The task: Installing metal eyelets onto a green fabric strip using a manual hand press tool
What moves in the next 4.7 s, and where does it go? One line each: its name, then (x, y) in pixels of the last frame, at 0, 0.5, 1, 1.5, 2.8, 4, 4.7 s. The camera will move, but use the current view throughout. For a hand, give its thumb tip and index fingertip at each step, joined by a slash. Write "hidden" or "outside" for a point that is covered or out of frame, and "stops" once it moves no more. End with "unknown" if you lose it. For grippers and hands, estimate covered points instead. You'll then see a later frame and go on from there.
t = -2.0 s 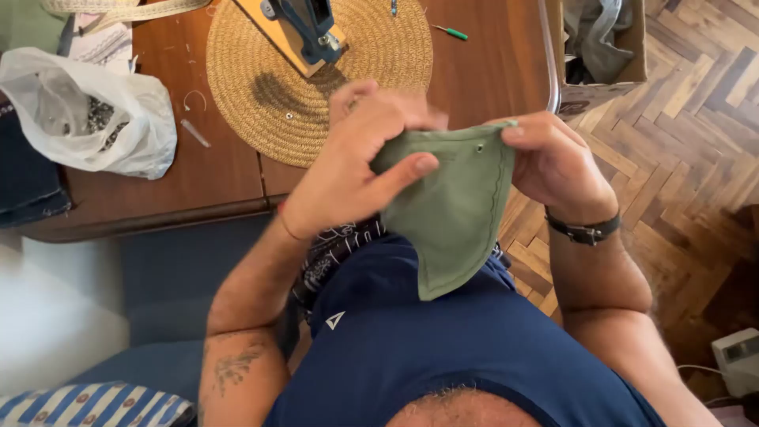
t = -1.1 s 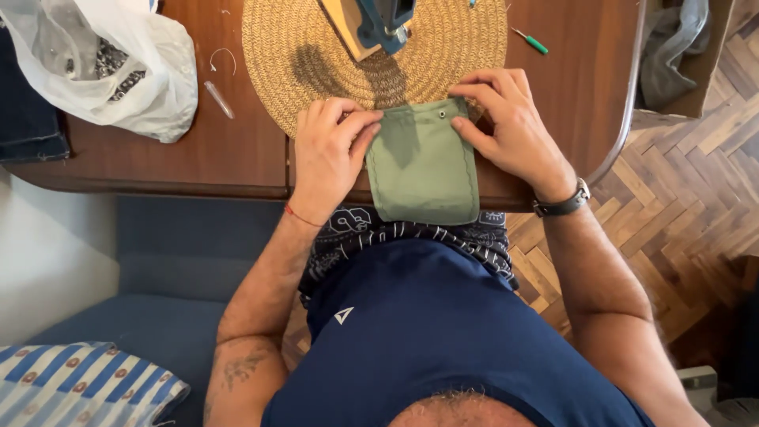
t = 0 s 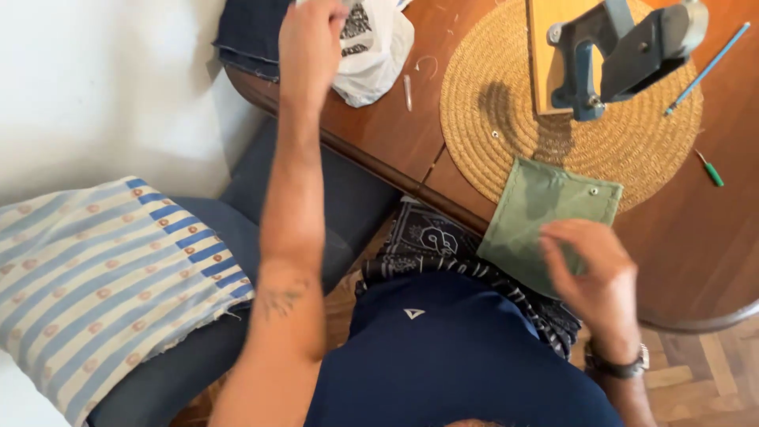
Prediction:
green fabric pouch: (546, 219) (546, 219) (546, 219) (546, 219) (546, 258) (588, 263) (601, 300)
left hand: (337, 20)/(342, 24) (348, 13)/(342, 8) (400, 43)/(386, 50) (541, 252)/(550, 246) (599, 234)/(595, 236) (578, 297)/(573, 288) (575, 330)/(593, 311)
right hand: (544, 239)/(543, 232) (566, 237)/(570, 233) (612, 244)/(606, 240) (533, 265)/(529, 260) (567, 250)/(577, 245) (599, 269)/(598, 277) (596, 344)/(597, 328)

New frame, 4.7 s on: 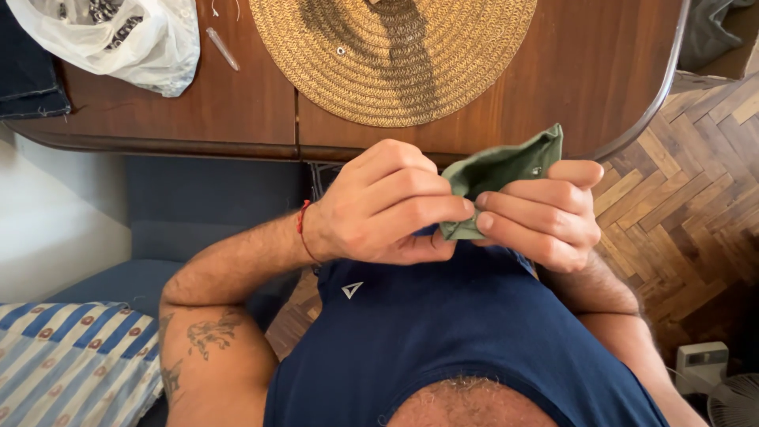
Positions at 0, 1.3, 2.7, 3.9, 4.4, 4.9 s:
green fabric pouch: (496, 176) (466, 185) (419, 170) (417, 144) (429, 144) (437, 144)
left hand: (458, 234)/(468, 205) (448, 223)/(458, 219) (420, 194)/(426, 188) (443, 84)/(420, 69) (431, 98)/(428, 91) (431, 110)/(434, 97)
right hand: (493, 231)/(489, 214) (496, 240)/(490, 230) (450, 225)/(451, 205) (436, 61)/(429, 52) (432, 102)/(437, 78) (434, 105)/(447, 106)

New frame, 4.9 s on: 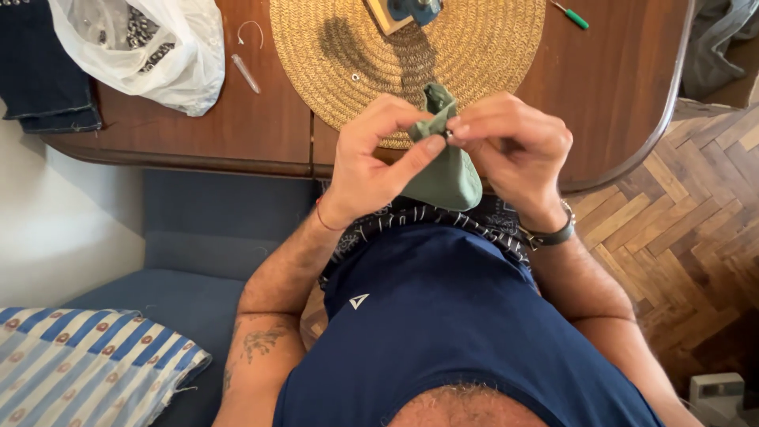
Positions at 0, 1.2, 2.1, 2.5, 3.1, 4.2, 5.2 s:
green fabric pouch: (444, 170) (441, 163) (446, 178) (426, 166) (431, 170) (431, 175) (407, 142)
left hand: (439, 139)/(442, 127) (439, 149)/(439, 139) (447, 217)/(458, 207) (438, 211)/(434, 207) (428, 223)/(443, 213) (426, 222)/(443, 221) (414, 172)/(416, 166)
right hand: (442, 133)/(454, 135) (443, 139)/(443, 120) (464, 202)/(467, 202) (454, 207)/(452, 201) (467, 217)/(454, 213) (456, 219)/(449, 208) (501, 168)/(492, 169)

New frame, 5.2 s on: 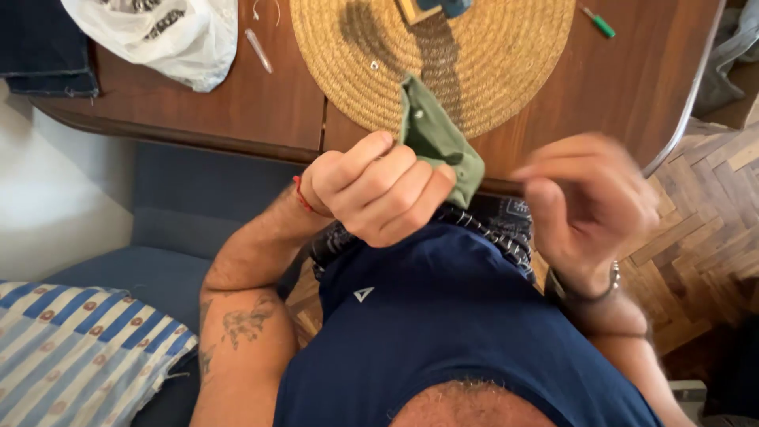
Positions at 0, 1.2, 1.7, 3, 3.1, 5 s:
green fabric pouch: (439, 142) (444, 161) (418, 173) (446, 119) (449, 115) (463, 117)
left hand: (444, 174)/(445, 168) (458, 173)/(459, 112) (448, 138)/(435, 131) (444, 19)/(440, 22) (445, 4)/(439, 11) (459, 11)/outside
right hand: (537, 178)/(520, 176) (480, 165)/(461, 169) (465, 151)/(448, 142) (456, 19)/(444, 16) (458, 4)/(460, 7) unknown

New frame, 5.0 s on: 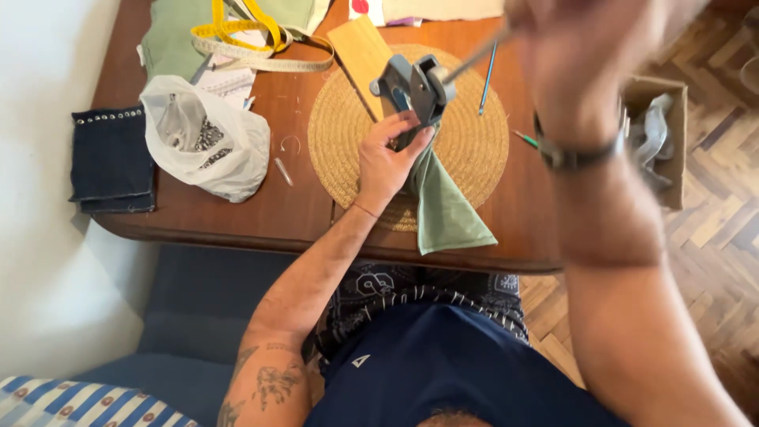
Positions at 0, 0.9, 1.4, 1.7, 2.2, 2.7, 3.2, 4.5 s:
green fabric pouch: (446, 204) (442, 192) (442, 192) (446, 202) (418, 238) (439, 264) (466, 264) (471, 244)
manual hand press with lever: (415, 90) (422, 64) (415, 83) (418, 99) (425, 133) stops
small metal eyelet: hidden hidden hidden hidden (456, 180) (437, 221) hidden hidden
left hand: (432, 134)/(424, 123) (385, 24)/(403, 75) (386, 37)/(386, 66) (436, 144)/(417, 131) (429, 166)/(433, 164) (423, 200)/(442, 203) (430, 204)/(425, 226) (186, 123)/(188, 122)
right hand: outside/(591, 39) (687, 241)/(602, 235) (561, 47)/(563, 46) unknown

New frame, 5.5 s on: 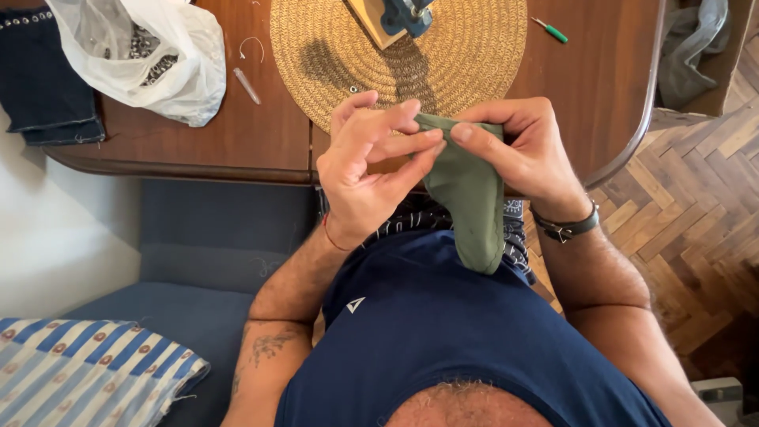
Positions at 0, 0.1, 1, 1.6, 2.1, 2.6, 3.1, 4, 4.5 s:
green fabric pouch: (467, 192) (467, 193) (469, 198) (447, 173) (456, 194) (458, 196) (457, 188) (484, 192) (463, 183)
left hand: (443, 143)/(414, 109) (442, 145)/(416, 117) (433, 150)/(439, 117) (429, 171)/(427, 170) (435, 195)/(433, 206) (430, 202)/(429, 209) (421, 188)/(433, 179) (451, 163)/(444, 155) (445, 151)/(456, 137)
right hand: (455, 128)/(446, 133) (456, 130)/(446, 133) (442, 160)/(438, 146) (445, 180)/(451, 167) (457, 196)/(445, 180) (454, 204)/(449, 178) (445, 195)/(448, 177) (467, 167)/(452, 156) (457, 137)/(464, 126)

